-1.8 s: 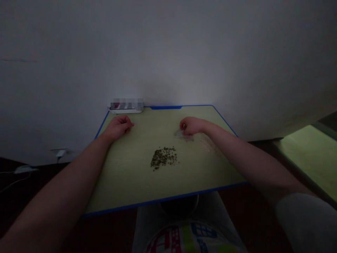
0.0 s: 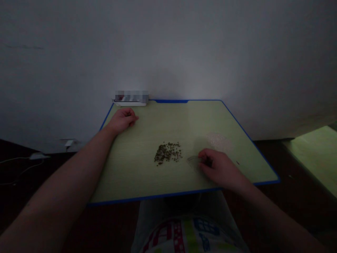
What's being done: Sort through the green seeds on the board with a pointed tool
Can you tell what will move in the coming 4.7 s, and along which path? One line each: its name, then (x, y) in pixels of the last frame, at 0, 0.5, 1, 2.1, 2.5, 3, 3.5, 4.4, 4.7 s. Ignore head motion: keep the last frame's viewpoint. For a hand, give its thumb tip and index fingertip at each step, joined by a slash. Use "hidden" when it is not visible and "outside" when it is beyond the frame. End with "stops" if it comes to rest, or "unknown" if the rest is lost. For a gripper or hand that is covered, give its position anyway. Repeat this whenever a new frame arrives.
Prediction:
clear pointed plastic tool: (195, 162) (189, 158) (186, 166) (197, 160) (196, 159) (192, 161) (196, 156) (192, 156) (189, 160)
right hand: (202, 164)/(198, 161) (194, 159)/(191, 157) (192, 167)/(188, 163) (201, 162)/(198, 158) (202, 161)/(199, 158) (196, 163)/(193, 160) (200, 158)/(198, 155) (197, 157)/(194, 154) (196, 161)/(192, 158)

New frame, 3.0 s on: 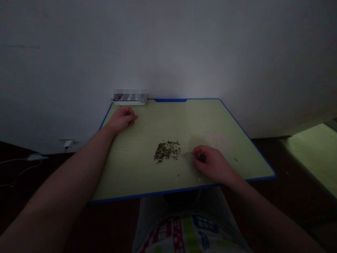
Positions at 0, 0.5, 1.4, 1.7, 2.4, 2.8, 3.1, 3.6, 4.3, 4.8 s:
clear pointed plastic tool: (191, 158) (195, 153) (191, 153) (188, 157) (202, 154) (198, 147) (196, 155) (188, 153) (195, 153) (197, 147)
right hand: (194, 161)/(192, 158) (199, 155)/(197, 153) (196, 155)/(193, 152) (195, 159)/(191, 155) (206, 154)/(204, 152) (201, 150)/(199, 148) (201, 156)/(198, 154) (194, 153)/(188, 150) (200, 152)/(197, 150) (200, 147)/(197, 143)

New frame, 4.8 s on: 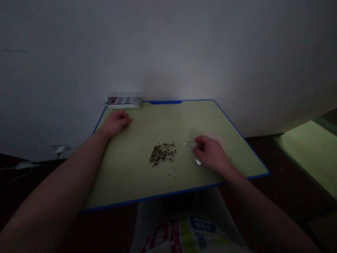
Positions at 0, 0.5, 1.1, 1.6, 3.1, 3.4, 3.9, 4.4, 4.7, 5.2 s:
clear pointed plastic tool: (193, 148) (223, 131) (191, 166) (184, 156) (188, 159) (182, 168) (172, 168) (177, 183) (180, 187) (180, 161)
right hand: (196, 148)/(193, 144) (223, 129)/(224, 125) (204, 170)/(193, 170) (196, 163)/(182, 158) (202, 166)/(186, 160) (196, 174)/(180, 168) (178, 163)/(170, 162) (183, 178)/(177, 180) (186, 182)/(180, 185) (192, 168)/(180, 162)

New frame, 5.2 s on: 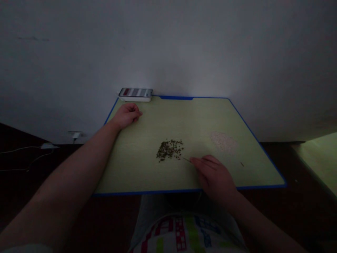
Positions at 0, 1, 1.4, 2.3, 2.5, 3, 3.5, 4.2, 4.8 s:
clear pointed plastic tool: (188, 160) (170, 144) (166, 149) (175, 159) (186, 158) (190, 169) (184, 173) (179, 174) (171, 178)
right hand: (200, 169)/(187, 161) (175, 141)/(167, 139) (173, 148)/(160, 148) (187, 160)/(174, 159) (198, 159)/(187, 156) (199, 166)/(191, 163) (192, 171)/(183, 167) (188, 172)/(178, 169) (180, 175)/(167, 174)

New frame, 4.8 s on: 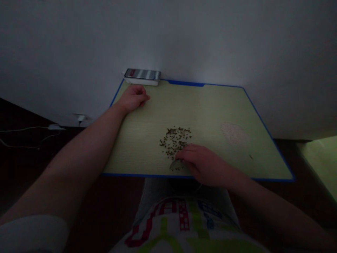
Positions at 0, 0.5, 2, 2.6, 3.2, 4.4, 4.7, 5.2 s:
clear pointed plastic tool: (177, 164) (195, 163) (171, 172) (191, 167) (198, 161) (189, 169) (195, 171) (168, 169)
right hand: (187, 162)/(173, 160) (204, 160)/(195, 158) (173, 168)/(167, 174) (200, 165)/(191, 163) (206, 160)/(197, 157) (196, 164)/(186, 164) (204, 167)/(193, 167) (171, 190)/(163, 176)

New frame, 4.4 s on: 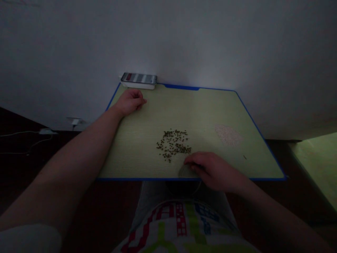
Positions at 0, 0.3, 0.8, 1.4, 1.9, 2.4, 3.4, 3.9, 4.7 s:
clear pointed plastic tool: (185, 171) (191, 173) (165, 172) (176, 167) (187, 160) (185, 161) (182, 171) (187, 163) (185, 168)
right hand: (193, 166)/(183, 166) (200, 169)/(190, 169) (168, 193)/(160, 179) (182, 185)/(173, 173) (200, 176)/(188, 165) (196, 176)/(186, 165) (195, 186)/(182, 176) (200, 175)/(187, 167) (197, 182)/(185, 176)

